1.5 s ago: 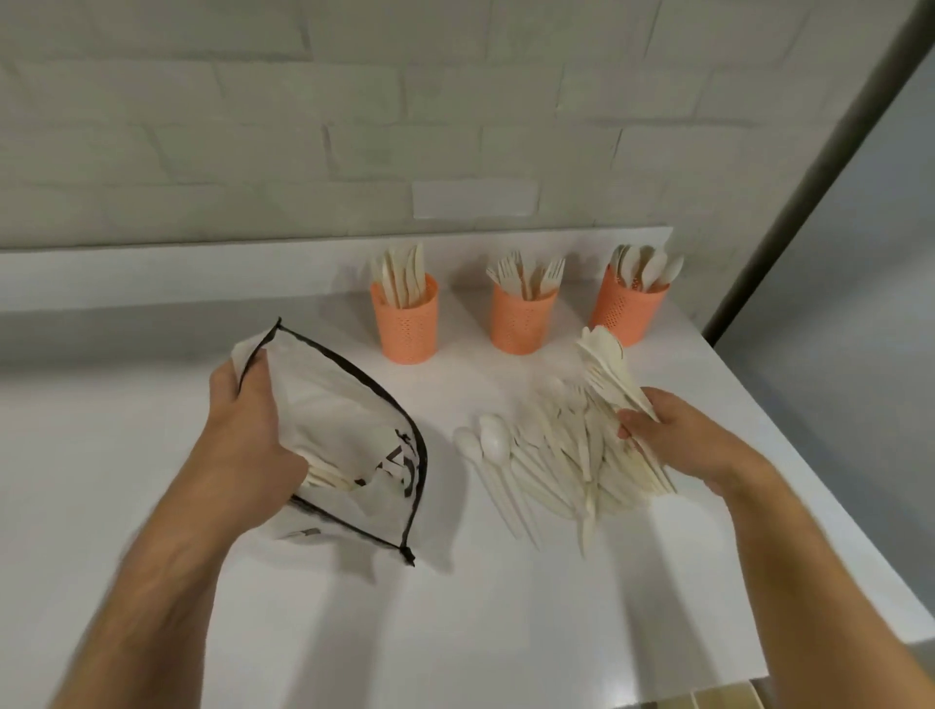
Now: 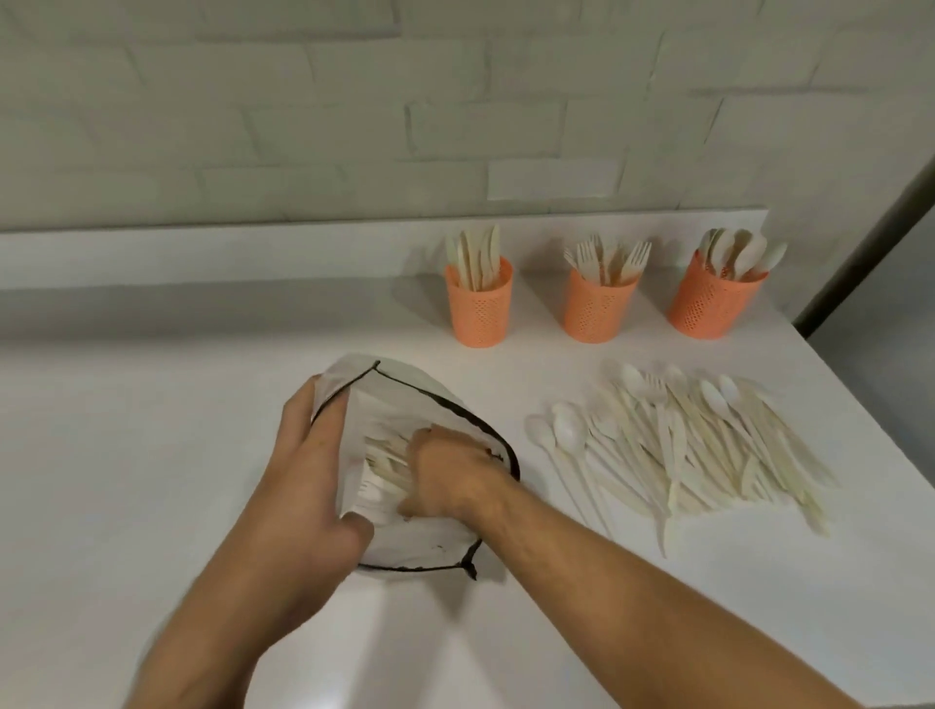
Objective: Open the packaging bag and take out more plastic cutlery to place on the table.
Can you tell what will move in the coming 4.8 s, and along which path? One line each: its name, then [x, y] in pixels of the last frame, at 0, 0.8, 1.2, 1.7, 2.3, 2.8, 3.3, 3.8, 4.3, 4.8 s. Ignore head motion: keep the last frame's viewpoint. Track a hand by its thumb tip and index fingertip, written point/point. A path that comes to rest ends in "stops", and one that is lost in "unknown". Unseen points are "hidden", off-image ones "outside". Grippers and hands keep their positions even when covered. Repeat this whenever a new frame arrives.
translucent plastic bag with black zipper: [412, 465] [405, 452] [434, 453] [444, 452] [435, 458] [369, 432] [395, 423] [378, 446] [387, 467] [392, 457]
handful of white plastic cutlery: [392, 465] [415, 463] [426, 460] [427, 463] [423, 442] [479, 393] [564, 446] [552, 438] [541, 430] [541, 430]
left hand: [364, 508]/[389, 376] [349, 498]/[372, 355] [368, 507]/[417, 366] [372, 508]/[422, 370] [366, 504]/[396, 356] [300, 443]/[297, 341] [327, 444]/[327, 335] [327, 487]/[339, 338] [329, 524]/[351, 365] [331, 509]/[338, 349]
right hand: [405, 501]/[420, 465] [437, 480]/[439, 447] [426, 498]/[440, 453] [436, 498]/[449, 461] [412, 436]/[427, 445] [490, 434]/[512, 441] [588, 433]/[589, 452] [464, 401]/[414, 414] [413, 482]/[417, 482] [404, 463]/[416, 467]

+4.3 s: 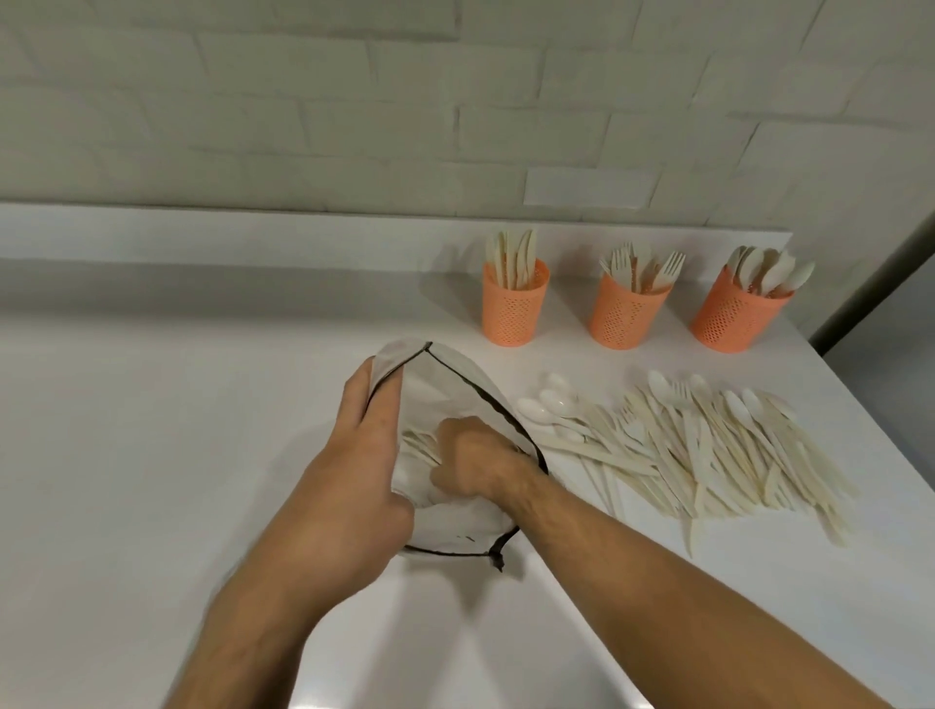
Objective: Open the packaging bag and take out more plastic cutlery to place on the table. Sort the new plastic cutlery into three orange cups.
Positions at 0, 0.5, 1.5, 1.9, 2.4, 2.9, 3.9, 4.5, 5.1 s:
translucent plastic bag with black zipper: [450, 446] [453, 438] [419, 394] [421, 396] [354, 365] [351, 371] [359, 353] [365, 372] [365, 372]
small handful of white plastic forks: [424, 450] [422, 436] [641, 395] hidden hidden hidden hidden hidden hidden
left hand: [390, 497]/[423, 345] [390, 484]/[409, 330] [376, 431]/[364, 317] [403, 416]/[370, 318] [258, 381]/[222, 323] [358, 454]/[356, 367] [355, 408]/[362, 382] [584, 430]/[547, 461] [598, 445]/[559, 439]
right hand: [448, 470]/[454, 470] [441, 451]/[455, 455] [643, 415]/[644, 404] [575, 416]/[597, 390] [456, 372]/[427, 343] [371, 366]/[391, 328] [388, 363]/[386, 338] [632, 450]/[666, 454] [627, 461]/[658, 464]

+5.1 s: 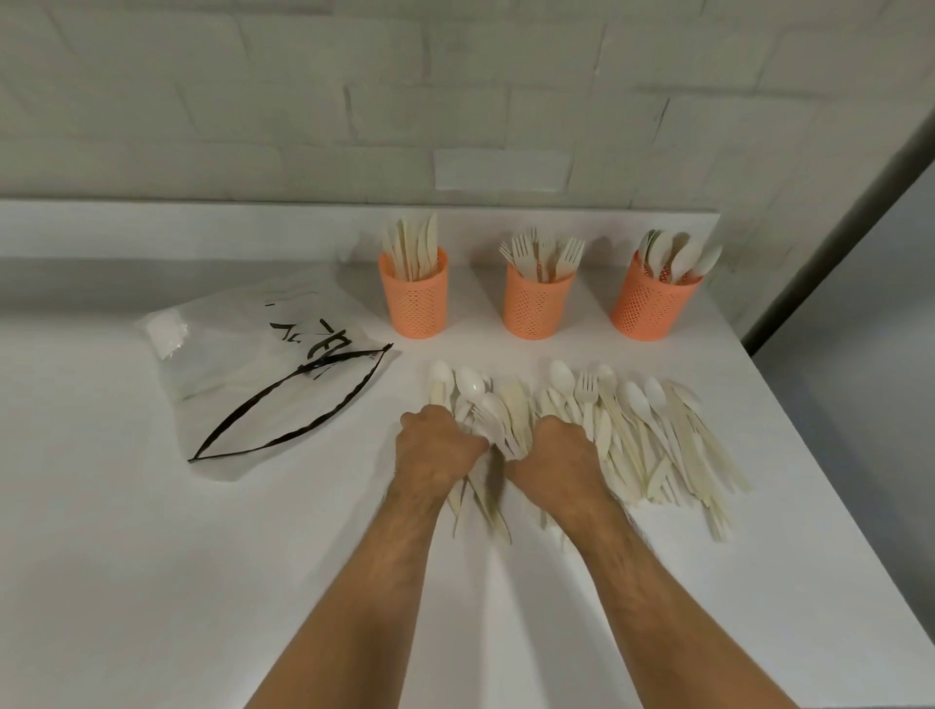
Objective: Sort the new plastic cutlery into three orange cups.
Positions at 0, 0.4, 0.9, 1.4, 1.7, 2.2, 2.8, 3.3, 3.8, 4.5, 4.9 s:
bunch of white plastic spoons and mixed cutlery: [457, 424] [461, 429] [459, 426] [434, 421] [415, 413] [375, 353] [321, 388] [327, 388] [329, 393] [334, 388] [337, 380]
bunch of white plastic forks and knives: [533, 424] [537, 422] [549, 428] [550, 418] [540, 407] [487, 350] [418, 376] [415, 386] [416, 392] [374, 366] hidden
left hand: [483, 441]/[451, 435] [471, 441]/[441, 419] [467, 440]/[433, 434] [424, 432]/[421, 428] [414, 443]/[419, 437] [400, 367]/[399, 371] [357, 387]/[347, 433] [363, 386]/[359, 411] [363, 393]/[361, 397] [381, 405]/[393, 386] [374, 398]/[366, 358]
right hand: [508, 457]/[532, 461] [521, 443]/[542, 456] [540, 447]/[543, 463] [533, 422]/[536, 438] [527, 413]/[531, 434] [443, 377]/[456, 395] [375, 393]/[376, 388] [375, 395]/[375, 397] [370, 399]/[374, 396] [350, 347]/[328, 369] [352, 375]/[355, 391]

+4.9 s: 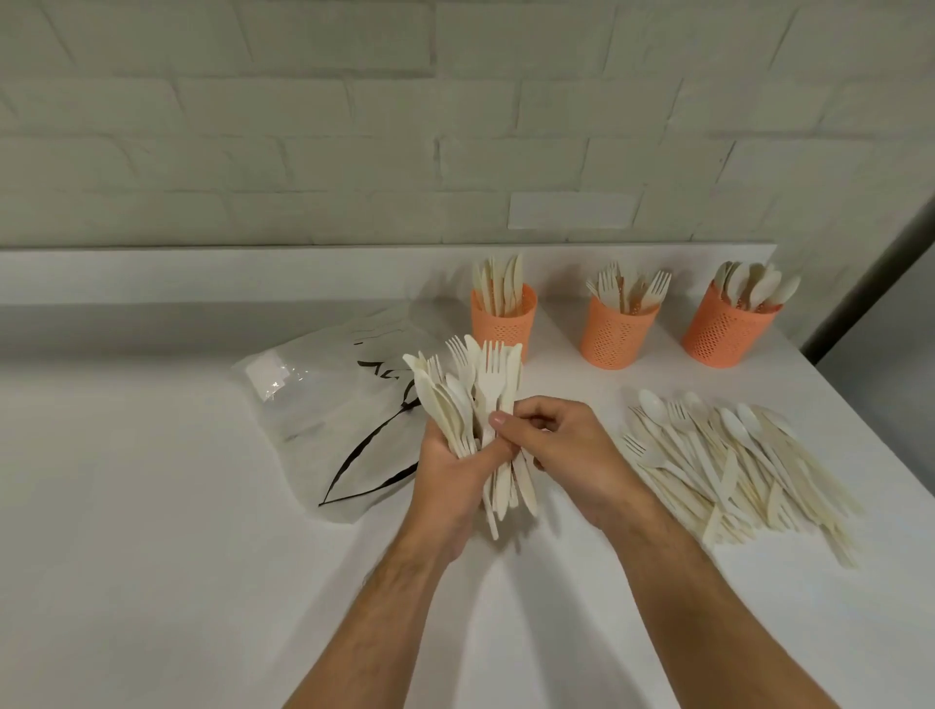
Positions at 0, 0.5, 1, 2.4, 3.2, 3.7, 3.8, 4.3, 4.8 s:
bunch of white plastic spoons and mixed cutlery: [475, 417] [491, 400] [490, 386] [495, 387] [490, 375] [468, 364] [463, 365] [462, 349] [483, 356]
pair of white plastic knives: [514, 424] [537, 417] [561, 397] hidden hidden hidden hidden hidden hidden
white plastic knife: hidden hidden hidden [559, 301] [602, 200] [525, 265] [531, 267] [531, 267] hidden
small bunch of white plastic knives: hidden hidden hidden hidden hidden hidden hidden [484, 346] [505, 342]
left hand: [517, 434]/[499, 394] [526, 407]/[526, 392] [530, 403]/[528, 398] [537, 408]/[530, 418] [521, 396]/[515, 407] [504, 373]/[505, 391] [505, 369]/[497, 387] [473, 357]/[500, 362] [543, 388]/[531, 368]
right hand: [495, 412]/[493, 427] [528, 406]/[522, 418] [550, 389]/[549, 395] [564, 274]/[566, 276] [584, 209]/[583, 209] [522, 273]/[527, 260] [539, 279]/[529, 269] [481, 370]/[490, 371] [505, 342]/[514, 350]

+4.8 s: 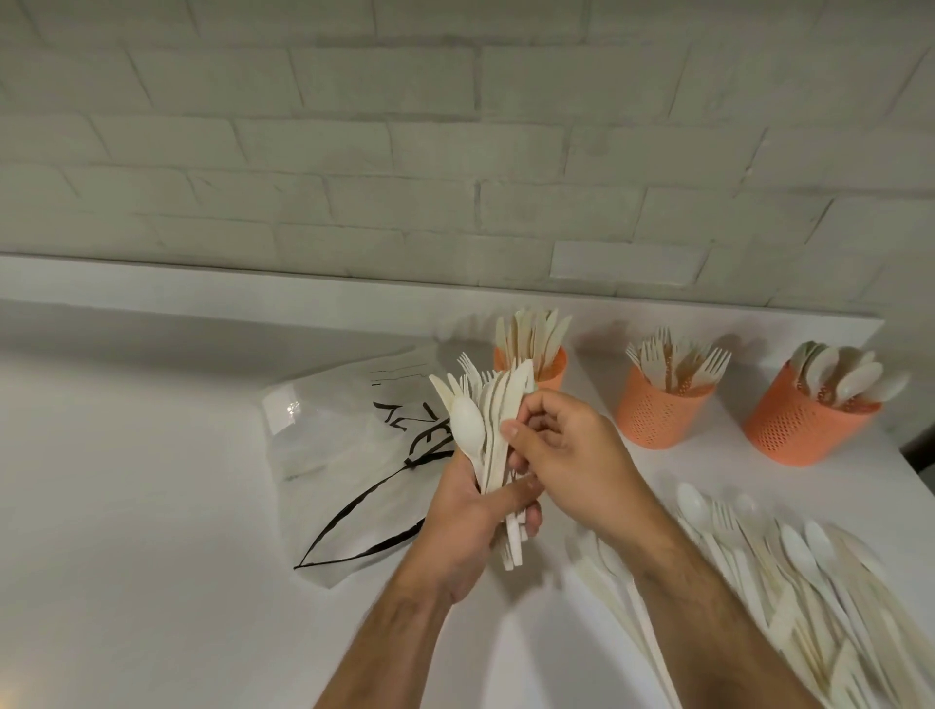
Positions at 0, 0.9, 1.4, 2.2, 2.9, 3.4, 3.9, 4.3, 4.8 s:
bunch of white plastic spoons and mixed cutlery: [482, 436] [495, 420] [493, 408] [476, 437] [455, 449] [459, 436] [464, 431] [490, 463] [523, 478]
small bunch of white plastic knives: [508, 424] [556, 372] [541, 371] [629, 366] [608, 299] [529, 330] hidden hidden hidden
small bunch of white plastic forks: hidden hidden hidden hidden hidden hidden hidden [532, 438] [583, 462]
left hand: [546, 485]/[535, 456] [494, 488]/[488, 416] [482, 480]/[460, 400] [499, 464]/[483, 438] [487, 463]/[487, 483] [471, 439]/[497, 445] [521, 460]/[512, 456] [529, 482]/[548, 473] [574, 527]/[578, 520]
right hand: [506, 424]/[515, 437] [516, 396]/[512, 396] [497, 399]/[515, 417] [603, 345]/[587, 349] [583, 286]/[569, 324] [529, 287]/[531, 289] [503, 430]/[491, 432] [509, 464]/[522, 478] [563, 477]/[574, 486]

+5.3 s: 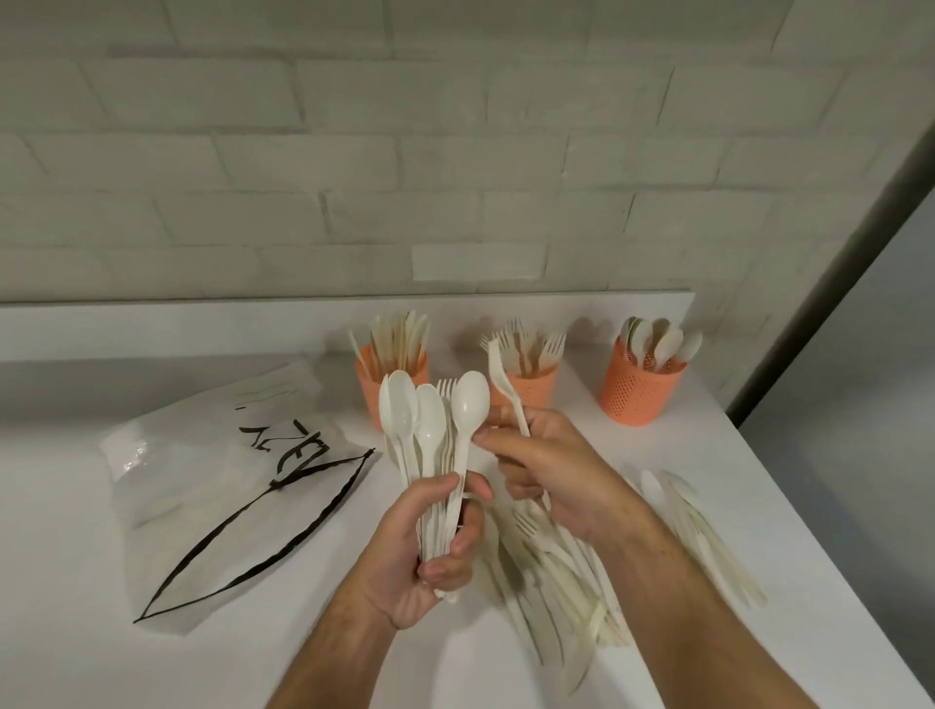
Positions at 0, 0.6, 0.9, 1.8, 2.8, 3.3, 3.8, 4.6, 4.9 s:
bunch of white plastic spoons and mixed cutlery: [432, 453] [484, 437] [497, 440] [468, 437] [432, 412] [400, 412] [415, 406] [418, 409] [440, 411]
small bunch of white plastic forks: [514, 409] [567, 395] [581, 396] [547, 401] [478, 412] [543, 307] [527, 312] [519, 334] [519, 334]
white plastic fork: hidden hidden hidden hidden hidden hidden [437, 412] [444, 412] [466, 417]
left hand: [470, 485]/[490, 499] [528, 460]/[535, 447] [530, 461]/[549, 489] [502, 439]/[528, 452] [477, 420]/[498, 448] [432, 423]/[435, 449] [439, 417]/[463, 427] [444, 413]/[465, 435] [465, 422]/[490, 450]
right hand: [476, 440]/[466, 434] [515, 437]/[523, 448] [520, 443]/[527, 454] [500, 428]/[519, 445] [472, 421]/[462, 426] [538, 313]/[561, 286] [522, 319]/[547, 290] [476, 401]/[468, 400] [472, 413]/[466, 424]

